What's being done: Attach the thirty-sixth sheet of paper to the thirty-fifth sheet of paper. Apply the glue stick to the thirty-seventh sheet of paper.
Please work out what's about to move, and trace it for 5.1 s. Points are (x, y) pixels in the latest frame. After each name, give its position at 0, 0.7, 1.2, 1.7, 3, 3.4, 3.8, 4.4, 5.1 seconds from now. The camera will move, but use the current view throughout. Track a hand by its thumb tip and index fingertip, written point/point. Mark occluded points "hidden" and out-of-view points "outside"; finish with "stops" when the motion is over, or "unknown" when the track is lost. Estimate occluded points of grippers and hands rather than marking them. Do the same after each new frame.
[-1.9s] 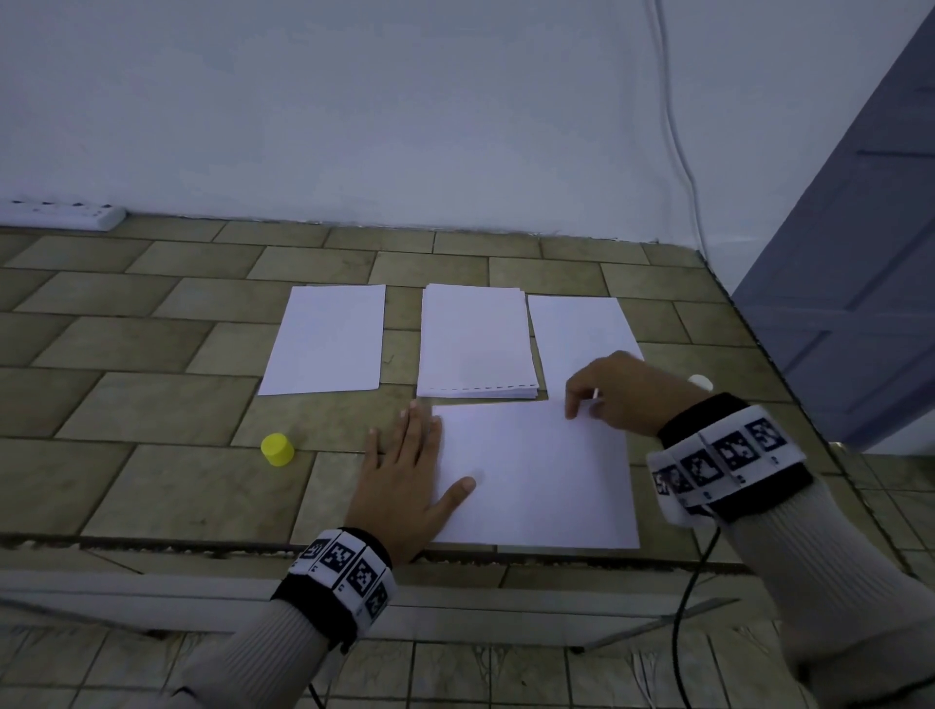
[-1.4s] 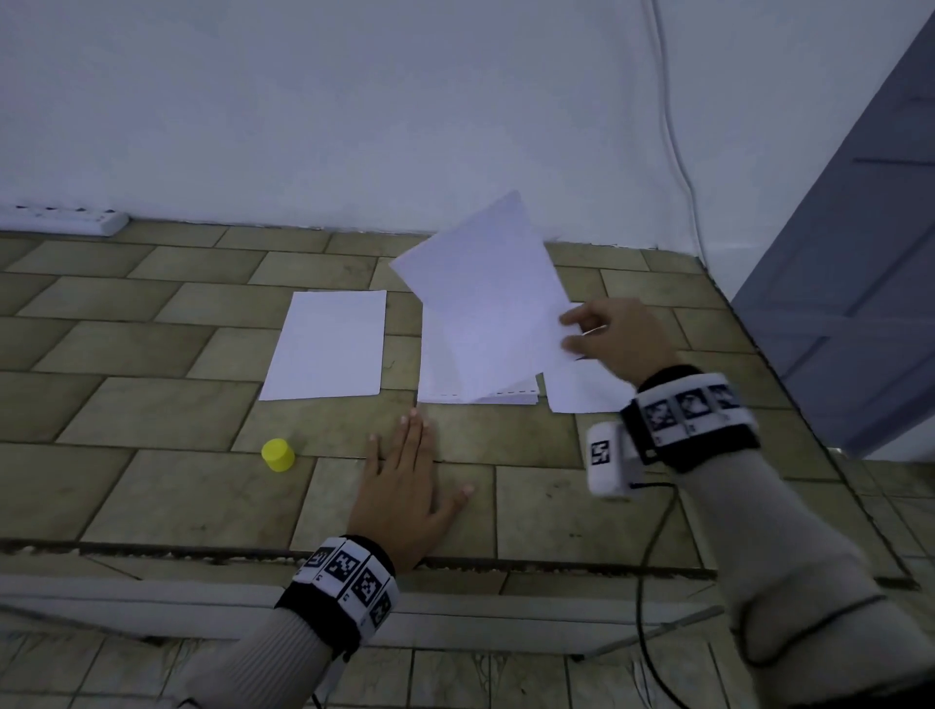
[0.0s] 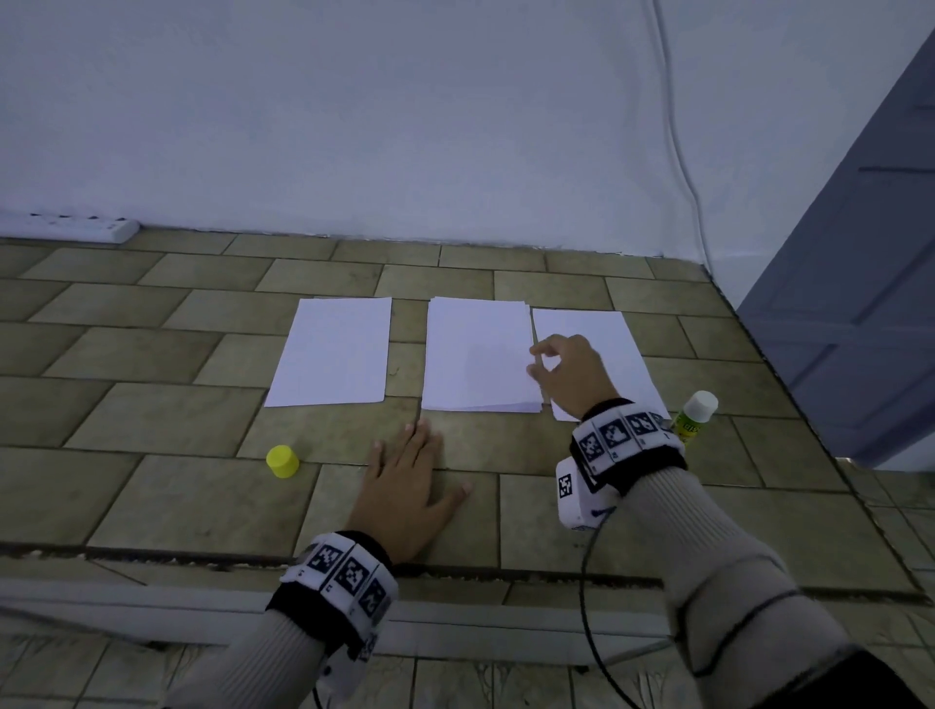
white paper sheet with dashed edge: (333, 351) (336, 343) (347, 340) (495, 401) (487, 506) stops
yellow glue stick: (691, 420) (688, 423) (684, 423) (681, 426) (515, 409) (436, 398) (430, 404) (588, 407) (427, 452)
left hand: (478, 485)/(439, 431) (382, 390)/(349, 371) (354, 332)/(335, 330) (460, 450)/(471, 419) (449, 522)/(430, 449) (450, 523)/(430, 449) (451, 523)/(430, 454) (446, 522)/(427, 451) (459, 533)/(432, 444)
right hand: (531, 363)/(534, 349) (645, 408)/(689, 416) (663, 420)/(688, 415) (668, 440)/(688, 422) (500, 416)/(508, 398) (423, 412)/(439, 398) (424, 416)/(437, 401) (576, 416)/(588, 414) (417, 461)/(425, 441)

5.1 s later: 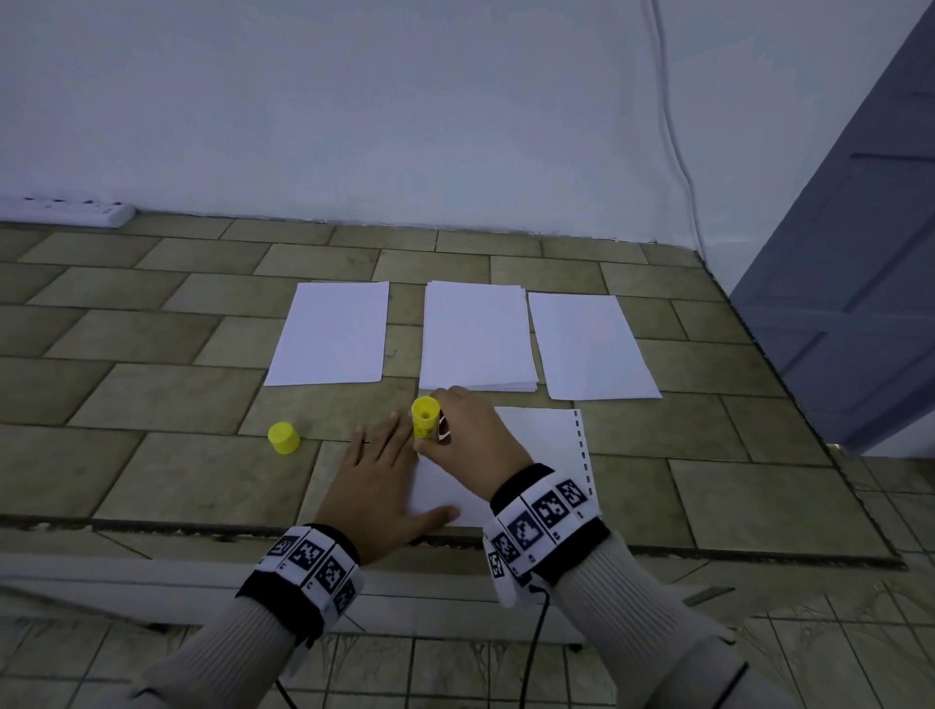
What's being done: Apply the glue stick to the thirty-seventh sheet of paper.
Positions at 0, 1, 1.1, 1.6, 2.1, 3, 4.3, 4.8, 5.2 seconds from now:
yellow glue stick: (425, 421) (475, 455) (438, 468) (480, 469) (612, 481) (422, 442) (501, 441) (510, 387) (593, 470)
right hand: (415, 436)/(423, 417) (460, 471)/(470, 454) (425, 487)/(434, 462) (470, 488)/(477, 472) (598, 495)/(598, 481) (417, 464)/(415, 433) (495, 461)/(499, 451) (508, 409)/(512, 404) (581, 486)/(574, 465)

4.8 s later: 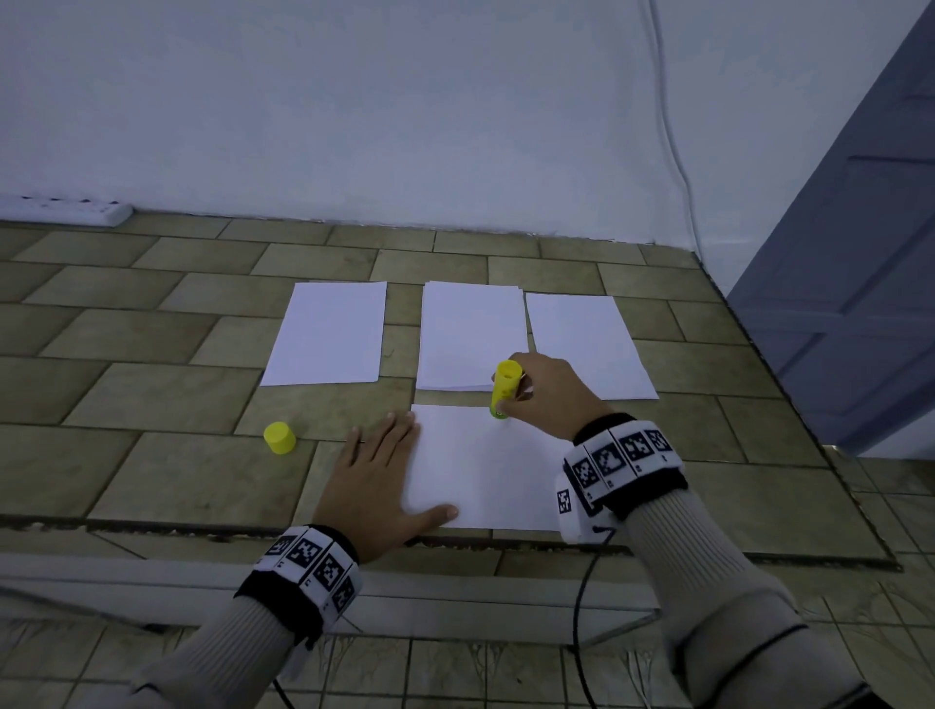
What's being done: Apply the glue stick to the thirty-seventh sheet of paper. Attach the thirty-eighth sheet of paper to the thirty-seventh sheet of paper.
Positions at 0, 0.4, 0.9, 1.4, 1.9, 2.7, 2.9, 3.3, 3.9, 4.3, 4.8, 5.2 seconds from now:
plain white paper sheet: (589, 344) (589, 344) (589, 344) (589, 344) (589, 344) (589, 344) (589, 344) (586, 337) (496, 334) (492, 403) (499, 437) (495, 455)
yellow glue stick: (505, 387) (589, 471) (581, 431) (590, 393) (655, 400) (679, 398) stops
left hand: (453, 505)/(415, 422) (452, 506)/(415, 420) (453, 507)/(415, 419) (454, 506)/(413, 424) (452, 503)/(413, 421) (445, 490)/(410, 421) (445, 492)/(410, 421) (445, 489)/(411, 421) (369, 352)/(398, 358) (414, 432)/(421, 406) (428, 435)/(433, 424) (427, 468)/(428, 448)
right hand: (504, 409)/(509, 404) (577, 486)/(570, 465) (574, 448)/(575, 438) (579, 405)/(587, 375) (642, 412)/(657, 391) (580, 411)/(583, 412) (559, 382)/(575, 356) (567, 374)/(578, 359) (546, 405)/(536, 370) (555, 461)/(541, 420) (578, 451)/(574, 436) (573, 475)/(569, 450)

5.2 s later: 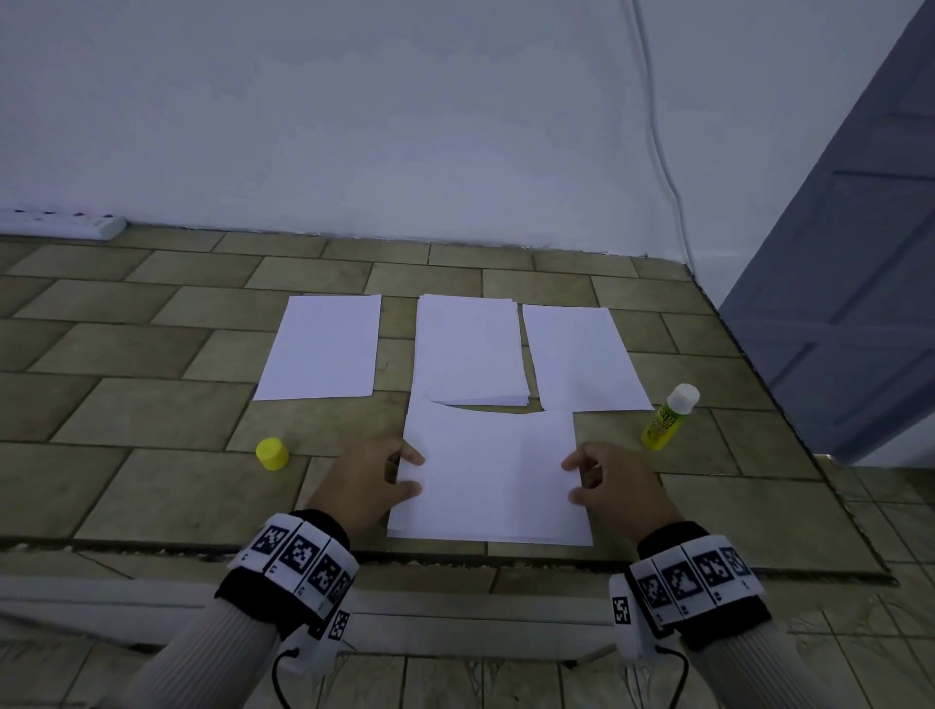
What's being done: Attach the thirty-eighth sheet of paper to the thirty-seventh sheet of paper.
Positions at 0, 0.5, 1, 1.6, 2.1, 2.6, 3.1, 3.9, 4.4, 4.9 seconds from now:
plain white paper sheet: (489, 472) (490, 475) (491, 476) (489, 478) (493, 479) (493, 479) (493, 479) (493, 479) (493, 479) (501, 488)
left hand: (422, 484)/(422, 464) (422, 485)/(421, 463) (421, 488)/(420, 466) (421, 488)/(416, 465) (443, 455)/(420, 414) (439, 460)/(419, 415) (436, 458)/(413, 424) (440, 453)/(416, 429) (455, 475)/(420, 416) (459, 479)/(424, 418)
right hand: (568, 490)/(564, 465) (572, 496)/(567, 470) (573, 497)/(566, 471) (571, 495)/(564, 469) (540, 474)/(551, 456) (454, 463)/(471, 418) (469, 453)/(501, 436) (549, 474)/(577, 438) (535, 451)/(525, 420) (565, 422)/(539, 416)

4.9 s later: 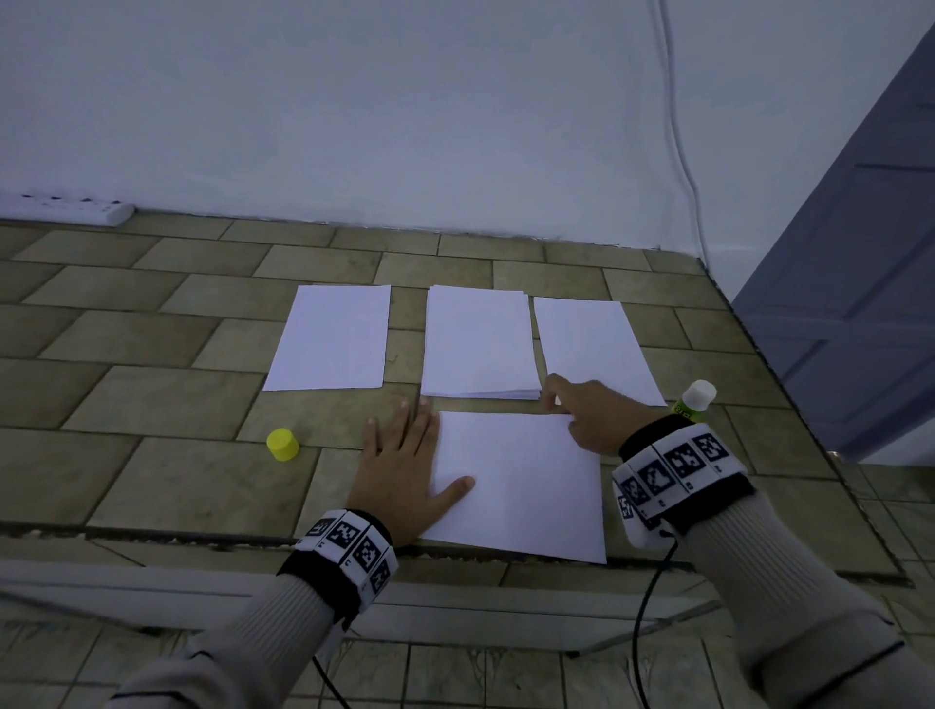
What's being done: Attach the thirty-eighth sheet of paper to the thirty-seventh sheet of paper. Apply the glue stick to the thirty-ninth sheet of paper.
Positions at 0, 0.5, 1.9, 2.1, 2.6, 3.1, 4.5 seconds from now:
plain white paper sheet: (513, 482) (501, 305) (481, 341) stops
plain white paper sheet: (332, 336) (332, 336) (332, 336) (332, 336) (338, 331) (385, 282) (530, 503)
yellow glue stick: (692, 403) (692, 403) (692, 403) (686, 410) (672, 407) (671, 407) (539, 420)
left hand: (471, 473)/(435, 410) (476, 478)/(430, 407) (415, 358)/(394, 336) (385, 363)/(348, 340) (366, 365)/(348, 358) (388, 288)/(372, 283) (470, 497)/(459, 429)
right hand: (578, 417)/(551, 411) (595, 332)/(582, 316) (662, 360)/(714, 335) (652, 392)/(707, 384) (656, 406)/(678, 402) (654, 414)/(677, 399) (525, 427)/(532, 407)

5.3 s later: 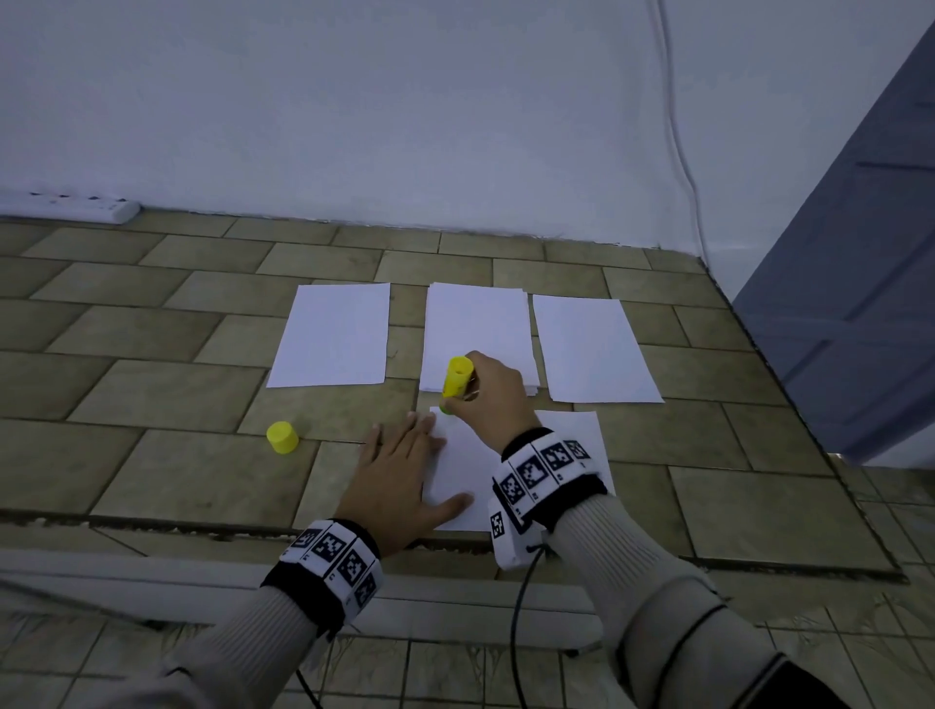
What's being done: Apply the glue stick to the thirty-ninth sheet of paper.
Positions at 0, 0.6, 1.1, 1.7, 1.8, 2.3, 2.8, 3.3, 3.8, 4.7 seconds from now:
yellow glue stick: (456, 382) (537, 383) (541, 397) (482, 425) (518, 426) (577, 432) (444, 472) (578, 479) (549, 466) (451, 392)
left hand: (470, 494)/(445, 436) (468, 494)/(444, 437) (466, 492)/(441, 426) (469, 493)/(437, 419) (466, 491)/(437, 418) (475, 508)/(437, 420) (475, 511)/(444, 428) (477, 518)/(436, 421) stops
right hand: (446, 404)/(460, 389) (533, 397)/(544, 392) (527, 415)/(538, 408) (470, 444)/(480, 435) (510, 445)/(521, 439) (559, 451)/(569, 442) (431, 494)/(431, 462) (563, 502)/(564, 485) (532, 490)/(535, 470) (449, 418)/(453, 397)

